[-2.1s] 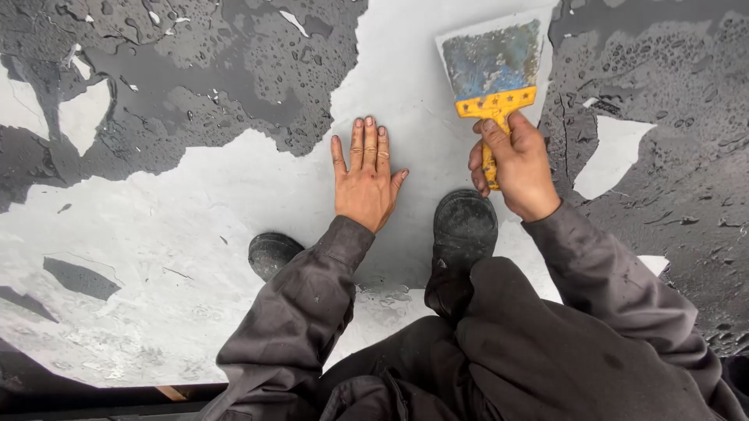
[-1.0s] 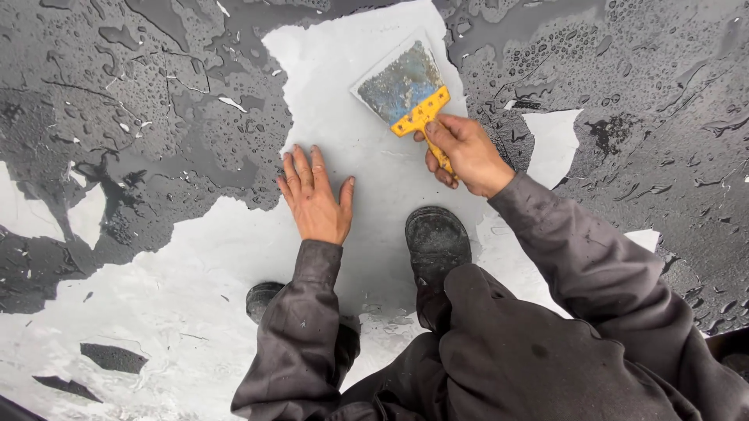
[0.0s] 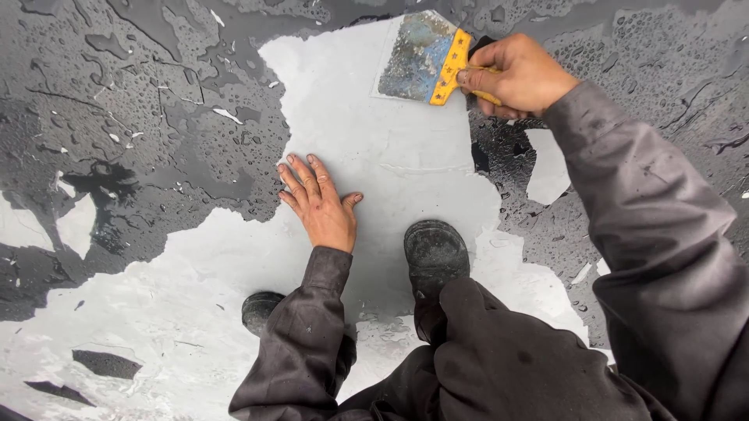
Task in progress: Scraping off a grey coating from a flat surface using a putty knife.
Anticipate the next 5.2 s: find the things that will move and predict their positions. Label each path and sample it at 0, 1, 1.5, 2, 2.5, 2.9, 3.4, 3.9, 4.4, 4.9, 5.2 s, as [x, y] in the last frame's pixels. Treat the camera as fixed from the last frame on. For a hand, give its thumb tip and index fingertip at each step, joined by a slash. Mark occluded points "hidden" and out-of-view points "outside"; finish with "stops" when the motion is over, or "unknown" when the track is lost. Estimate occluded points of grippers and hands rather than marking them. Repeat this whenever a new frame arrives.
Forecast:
putty knife with yellow handle: [442, 67] outside [401, 87] [423, 37] [410, 67] [401, 87] [375, 73] [347, 83] [338, 67] outside [344, 56]
right hand: [462, 76]/[465, 91] outside [404, 107]/[396, 128] [435, 69]/[425, 95] outside/[391, 22] [408, 111]/[402, 122] [379, 99]/[376, 113] [338, 99]/[331, 111] [331, 85]/[327, 103] [365, 7]/[378, 30] [336, 76]/[343, 95]

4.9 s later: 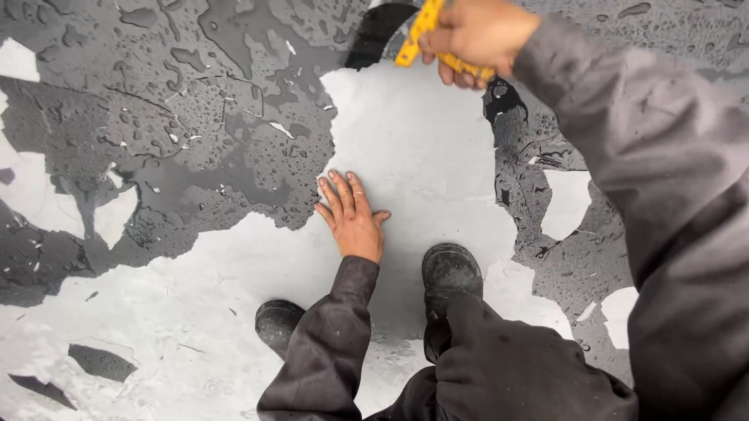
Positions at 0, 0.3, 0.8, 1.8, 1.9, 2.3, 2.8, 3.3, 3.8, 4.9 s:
putty knife with yellow handle: [419, 33] [394, 82] [380, 73] [370, 51] [380, 41] [363, 34] [399, 36] [436, 138] [419, 181] [483, 158]
left hand: [387, 209]/[349, 174] [386, 207]/[350, 171] [388, 208]/[350, 171] [387, 208]/[351, 170] [385, 209]/[350, 171] [384, 208]/[349, 171] [387, 210]/[350, 172] [383, 210]/[354, 177] [352, 182]/[307, 144] [457, 224]/[456, 213]
right hand: [421, 43]/[428, 63] [385, 98]/[386, 115] [373, 83]/[375, 100] [367, 53]/[372, 72] [369, 29]/[378, 50] [358, 42]/[361, 64] [394, 48]/[386, 44] [437, 165]/[431, 171] [434, 217]/[425, 212] [485, 180]/[469, 191]

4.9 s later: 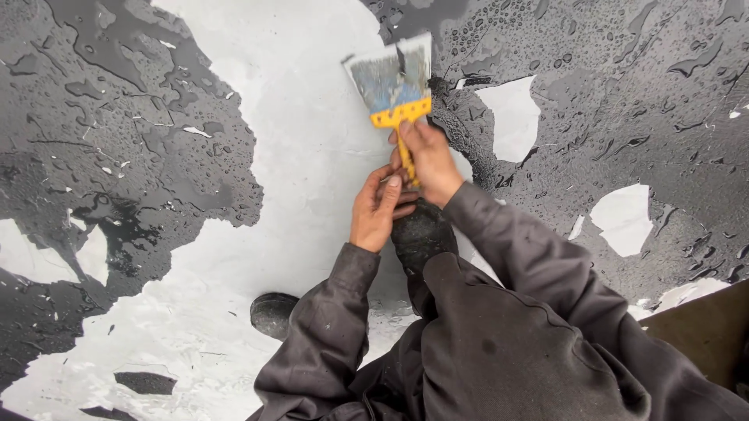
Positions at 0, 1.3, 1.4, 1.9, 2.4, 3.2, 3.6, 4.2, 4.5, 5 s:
putty knife with yellow handle: [398, 104] [383, 111] [387, 110] [369, 90] [384, 90] [373, 58] [371, 54] [385, 1] outside [402, 106]
left hand: [392, 180]/[395, 168] [376, 128]/[395, 135] [381, 126]/[400, 133] [356, 103]/[374, 117] [378, 92]/[401, 105] [369, 63]/[391, 84] [369, 58]/[388, 84] [372, 2]/[399, 16] [436, 27]/[456, 41] [363, 144]/[380, 150]
right hand: [407, 126]/[396, 142] [391, 128]/[382, 137] [396, 127]/[392, 141] [374, 107]/[364, 121] [394, 98]/[390, 120] [384, 67]/[376, 91] [387, 59]/[374, 78] [392, 12]/[384, 30] [454, 29]/[440, 50] [412, 134]/[398, 145]

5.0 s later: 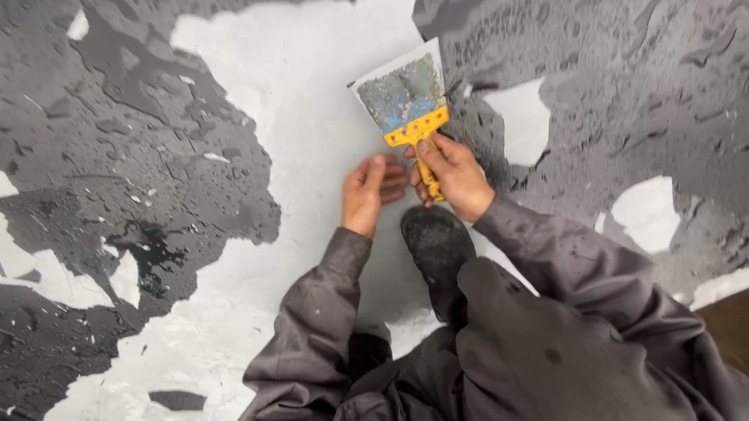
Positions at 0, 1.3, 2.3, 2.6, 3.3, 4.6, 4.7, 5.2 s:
putty knife with yellow handle: [412, 118] [389, 16] [475, 72] [483, 210] [407, 197] [522, 153] [488, 172] [441, 188]
left hand: [377, 158]/[394, 163] [371, 167]/[382, 161] [335, 182]/[345, 171] [448, 208]/[445, 204] [399, 212]/[402, 211] [509, 159]/[511, 166] [470, 175]/[480, 186] [429, 189]/[435, 189]
right hand: [425, 145]/[411, 157] outside/[368, 6] [491, 112]/[482, 133] [489, 229]/[476, 237] [404, 215]/[381, 221] [523, 173]/[503, 174] [490, 198]/[474, 205] [441, 209]/[423, 216]

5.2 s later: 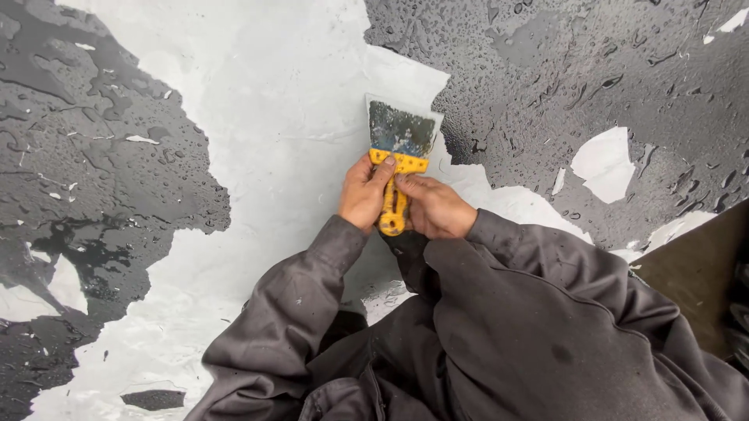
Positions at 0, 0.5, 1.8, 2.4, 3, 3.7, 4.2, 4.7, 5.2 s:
putty knife with yellow handle: [400, 154] [398, 145] [492, 88] [416, 135] [416, 86] [429, 93] [399, 72] [389, 69] [420, 19]
left hand: [387, 157]/[394, 156] [394, 143]/[386, 141] [361, 113]/[361, 120] [401, 124]/[400, 127] [389, 65]/[391, 61] [440, 125]/[433, 118] [383, 87]/[396, 96] [373, 75]/[386, 86] [402, 32]/[425, 58]
right hand: [402, 177]/[384, 186] [391, 168]/[370, 181] [503, 117]/[499, 119] [422, 157]/[411, 160] [413, 103]/[404, 115] [431, 113]/[418, 119] [397, 96]/[388, 103] [384, 86]/[372, 93] [425, 42]/[417, 57]

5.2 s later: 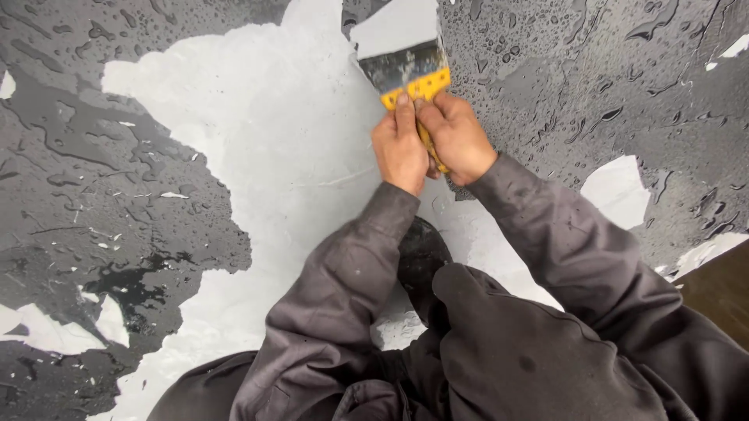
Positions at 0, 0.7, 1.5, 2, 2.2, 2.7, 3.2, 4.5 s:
putty knife with yellow handle: [413, 82] [391, 111] [361, 9] [390, 98] [384, 95] [383, 27] [372, 114] [376, 5]
left hand: [398, 94]/[422, 114] [373, 114]/[392, 125] [339, 19]/[363, 39] [375, 102]/[391, 114] [370, 92]/[379, 111] [368, 40]/[383, 53] [354, 107]/[366, 123] [345, 6]/[369, 38]
right hand: [419, 102]/[413, 114] [389, 132]/[383, 143] [367, 44]/[354, 57] [391, 120]/[383, 132] [381, 115]/[371, 126] [388, 61]/[378, 69] [370, 134]/[354, 144] [373, 30]/[362, 52]

